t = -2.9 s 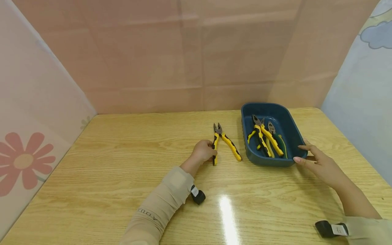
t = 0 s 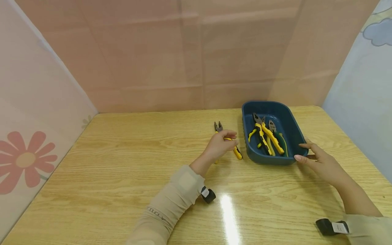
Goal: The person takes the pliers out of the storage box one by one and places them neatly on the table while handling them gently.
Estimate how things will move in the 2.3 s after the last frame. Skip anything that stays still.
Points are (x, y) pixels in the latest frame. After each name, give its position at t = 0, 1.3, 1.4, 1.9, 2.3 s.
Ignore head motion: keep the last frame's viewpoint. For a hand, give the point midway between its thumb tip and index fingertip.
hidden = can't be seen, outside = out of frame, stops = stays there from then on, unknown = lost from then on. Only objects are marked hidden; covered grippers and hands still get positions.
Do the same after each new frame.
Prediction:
left hand: (242, 138) (253, 138) (253, 137) (257, 138) (259, 138)

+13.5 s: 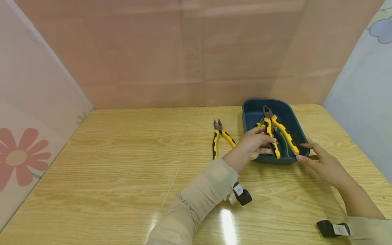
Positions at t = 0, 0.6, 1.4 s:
large yellow and black combination pliers: (274, 129) (269, 129) (258, 132)
left hand: (277, 132) (270, 133) (258, 135)

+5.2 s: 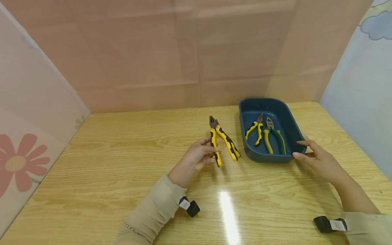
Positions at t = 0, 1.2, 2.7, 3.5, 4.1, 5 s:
large yellow and black combination pliers: (218, 139) (207, 141) (196, 141) stops
left hand: (220, 143) (208, 146) (196, 146) stops

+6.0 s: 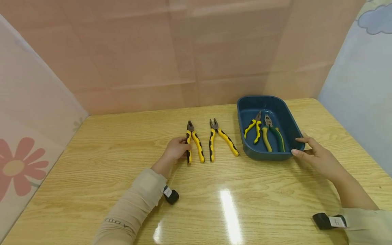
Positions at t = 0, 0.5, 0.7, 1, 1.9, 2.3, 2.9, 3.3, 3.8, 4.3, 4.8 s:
left hand: (192, 143) (192, 143) (192, 144) (192, 145) (192, 145) (194, 144) (206, 145) (214, 145) (226, 142) (237, 140) (246, 139)

